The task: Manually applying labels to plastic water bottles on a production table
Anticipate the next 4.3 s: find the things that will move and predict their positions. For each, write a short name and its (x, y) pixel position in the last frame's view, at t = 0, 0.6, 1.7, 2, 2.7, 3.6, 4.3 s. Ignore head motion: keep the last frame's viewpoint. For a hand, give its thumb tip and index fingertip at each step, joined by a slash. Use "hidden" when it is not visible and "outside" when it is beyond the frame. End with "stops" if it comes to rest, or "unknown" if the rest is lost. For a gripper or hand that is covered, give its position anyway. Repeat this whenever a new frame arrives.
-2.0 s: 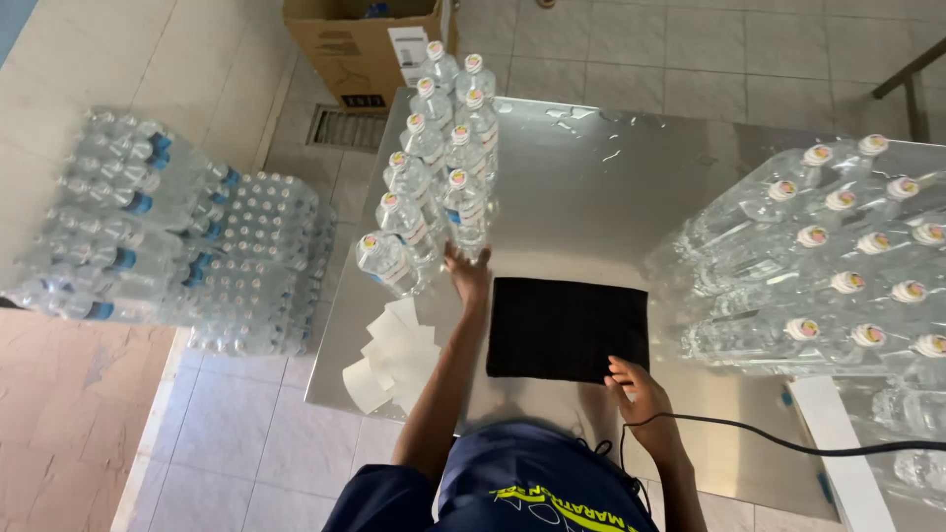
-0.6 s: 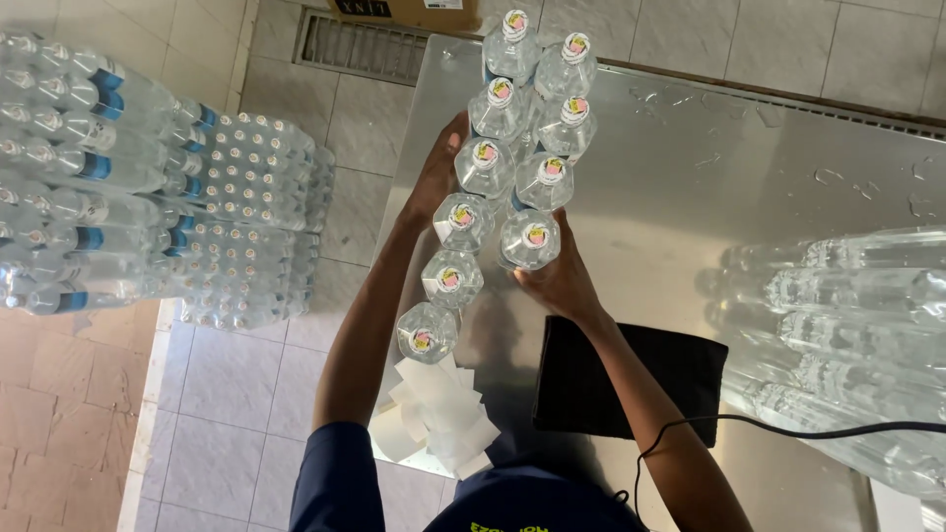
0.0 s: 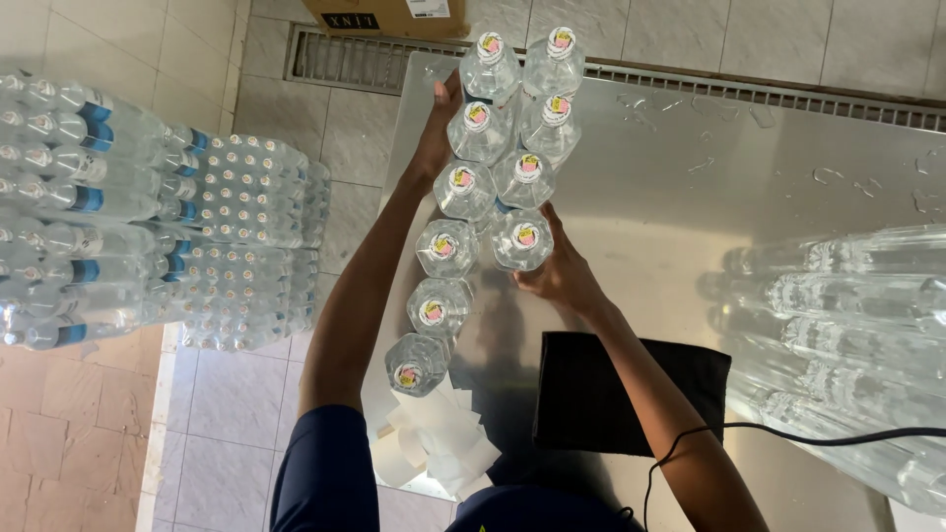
clear water bottle: (522, 242) (523, 240) (512, 226) (506, 230) (516, 249) stops
clear water bottle: (866, 456) (866, 456) (866, 456) (866, 456) (866, 456) (695, 448) (694, 471)
left hand: (436, 84)/(471, 59) (454, 77)/(498, 69) (419, 157)/(442, 130) (423, 165)/(453, 143) (358, 422)/(358, 411) (626, 444)/(623, 393) (573, 466)/(570, 438)
right hand: (516, 279)/(547, 208) (602, 89)/(558, 60) (562, 205)/(544, 167) (554, 211)/(557, 175) (791, 483)/(860, 511) (669, 456)/(694, 451) (871, 518)/(892, 506)

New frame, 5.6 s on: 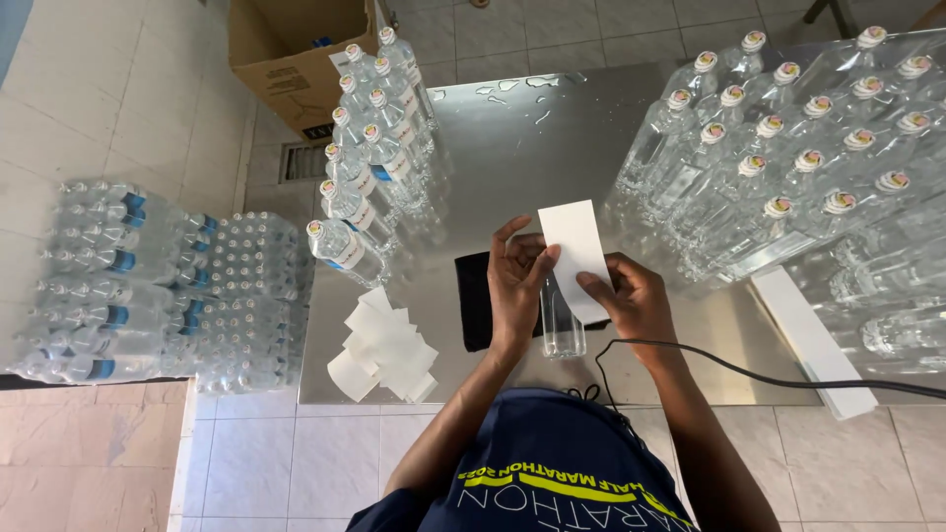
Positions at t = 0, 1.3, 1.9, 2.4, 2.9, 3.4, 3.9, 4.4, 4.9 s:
white and blue bottle label: (576, 260) (567, 311) (599, 275) (547, 267) (610, 281) (602, 281) (598, 281) (615, 262) (603, 267)
white label backing paper: hidden hidden hidden hidden hidden (561, 303) (545, 272) (560, 262) (542, 249)
left hand: (554, 250)/(526, 218) (539, 271)/(561, 268) (397, 318)/(402, 313) (562, 302)/(563, 281) (604, 320)/(594, 283) (547, 292)/(563, 297) (518, 274)/(529, 274) (523, 268)/(536, 271) (573, 316)/(577, 260)
right hand: (577, 281)/(580, 270) (579, 320)/(546, 294) (611, 281)/(630, 291) (605, 254)/(592, 251) (605, 301)/(595, 284) (600, 300)/(597, 293) (609, 295)/(597, 279) (602, 278)/(600, 258) (616, 271)/(609, 261)

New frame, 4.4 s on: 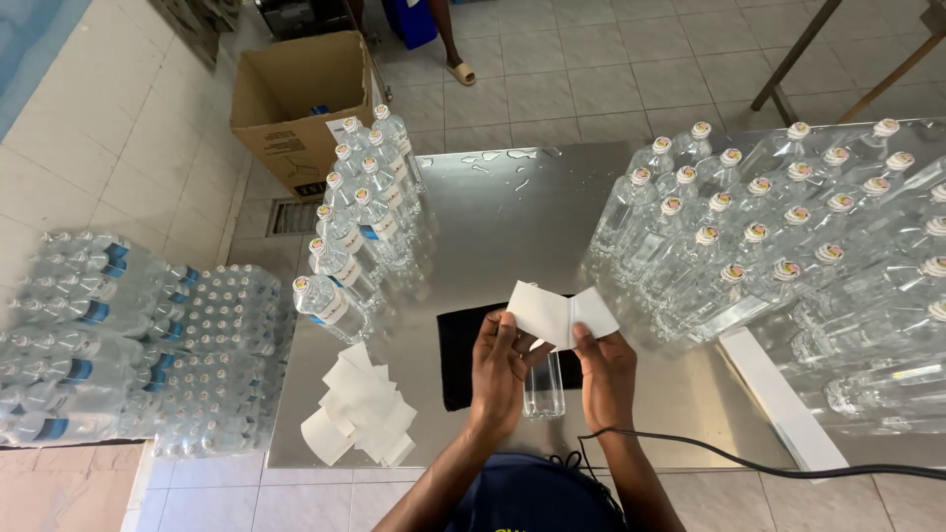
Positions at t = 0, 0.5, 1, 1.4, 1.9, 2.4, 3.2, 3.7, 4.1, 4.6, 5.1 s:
white and blue bottle label: (591, 313) (580, 318) (570, 326) (563, 332) (617, 330) (622, 300) (518, 328) (526, 361) (538, 320) (547, 317) (544, 329)
white label backing paper: (540, 313) (524, 300) (506, 319) (515, 318) (437, 333) (359, 381) stops
left hand: (505, 318)/(517, 321) (552, 364)/(556, 311) (486, 306)/(518, 321) (493, 311)/(512, 337) (414, 333)/(402, 321) (388, 394)/(339, 382) (506, 331)/(508, 307) (477, 304)/(508, 305) (520, 361)/(520, 334) (514, 326)/(511, 331) (514, 327)/(506, 338)
right hand: (579, 329)/(577, 310) (593, 323)/(585, 313) (604, 322)/(593, 319) (551, 337)/(557, 329) (601, 333)/(637, 305) (612, 330)/(640, 293) (577, 324)/(567, 325) (546, 328)/(550, 318) (554, 324)/(551, 318) (576, 311)/(567, 321) (559, 323)/(566, 329)

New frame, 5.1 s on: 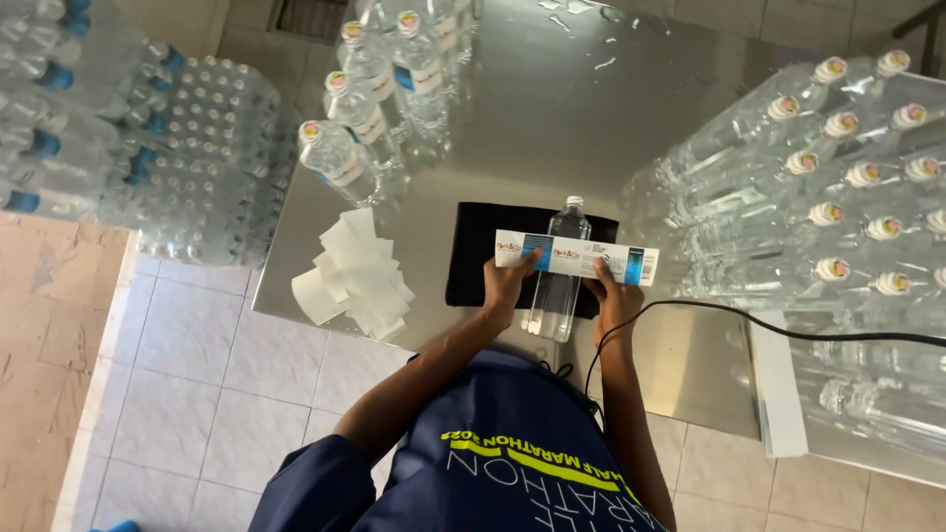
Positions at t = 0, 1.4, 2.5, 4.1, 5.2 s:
clear water bottle: (559, 275) (559, 275) (565, 272) (527, 302) (552, 265)
white and blue bottle label: (576, 259) (584, 238) (577, 239) (524, 311) (549, 299)
left hand: (545, 247)/(531, 254) (560, 228)/(546, 233) (559, 221)/(548, 253) (544, 264)/(541, 273) (501, 375)/(493, 288)
right hand: (596, 257)/(599, 264) (607, 239)/(611, 246) (592, 243)/(590, 264) (580, 376)/(584, 306) unknown

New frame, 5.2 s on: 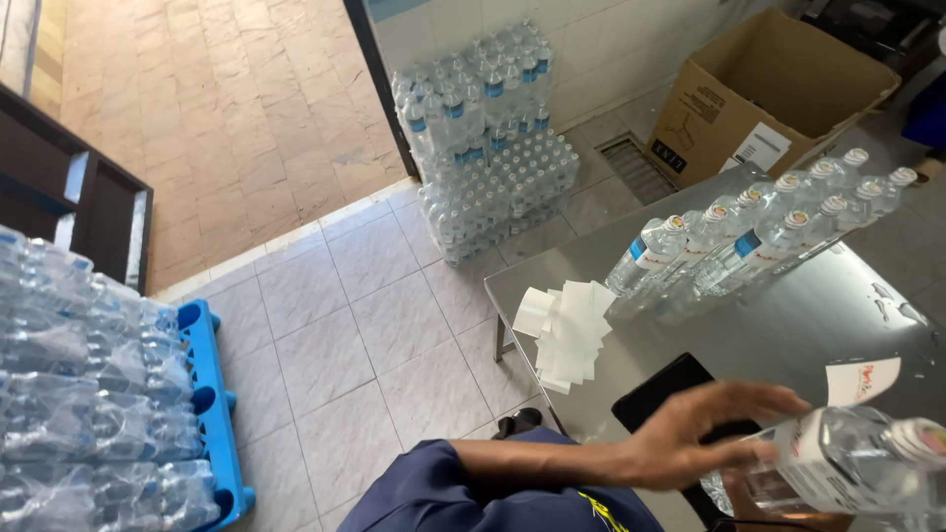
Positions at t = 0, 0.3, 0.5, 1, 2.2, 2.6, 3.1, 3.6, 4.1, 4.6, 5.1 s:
clear water bottle: (804, 441) (825, 435) (805, 456) (716, 411) (715, 327) (735, 265) (719, 275) (725, 254) stops
clear water bottle: outside outside outside outside outside outside outside outside outside outside (764, 503)
white and blue bottle label: (808, 457) (817, 456) (804, 475) (765, 426) (717, 327) (738, 264) (716, 274) (725, 254) hidden hidden hidden
left hand: (765, 453)/(792, 398) (794, 490)/(816, 372) (791, 506)/(837, 397) (671, 437)/(765, 312) (701, 365)/(695, 312) (722, 299)/(702, 255) (630, 301)/(602, 290) (637, 284)/(611, 256) (629, 310)/(608, 297) (705, 491)/(717, 467) (683, 432)/(690, 398)

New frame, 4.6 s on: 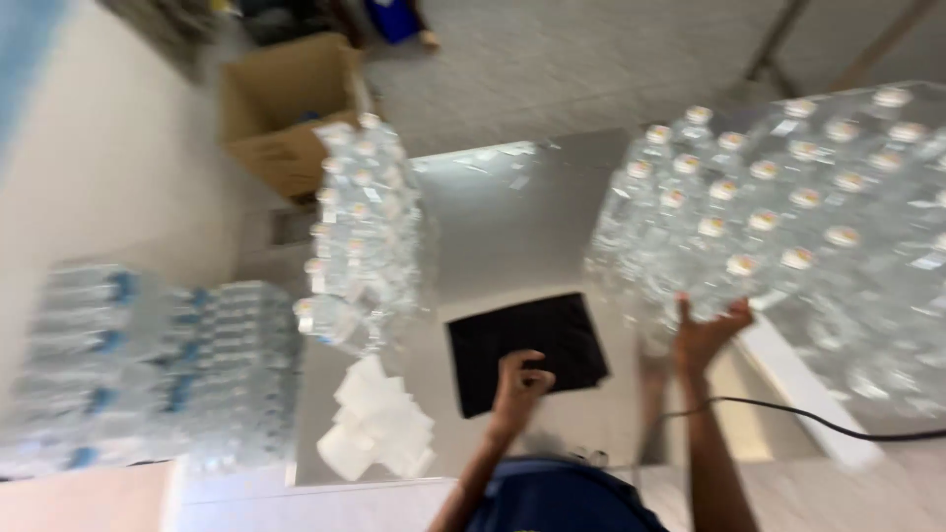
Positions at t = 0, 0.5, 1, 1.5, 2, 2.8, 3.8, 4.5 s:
clear water bottle: (707, 293) (568, 337) (529, 350) (529, 350) (529, 350) (532, 358) (463, 400) (463, 400)
white and blue bottle label: hidden hidden hidden (783, 381) (783, 381) (795, 334) (531, 350) (540, 384)
left hand: (550, 376)/(536, 356) (504, 365)/(482, 343) (512, 372)/(481, 341) (498, 371)/(472, 336) (464, 388)/(471, 374) (518, 384)/(532, 366) (502, 338)/(490, 308) (496, 347)/(513, 346)
right hand: (684, 294)/(734, 302) (555, 344)/(586, 307) (545, 336)/(561, 323) (551, 353)/(559, 356) (740, 360)/(741, 357) (819, 353)/(823, 345) (527, 352)/(524, 338) (551, 393)/(521, 363)

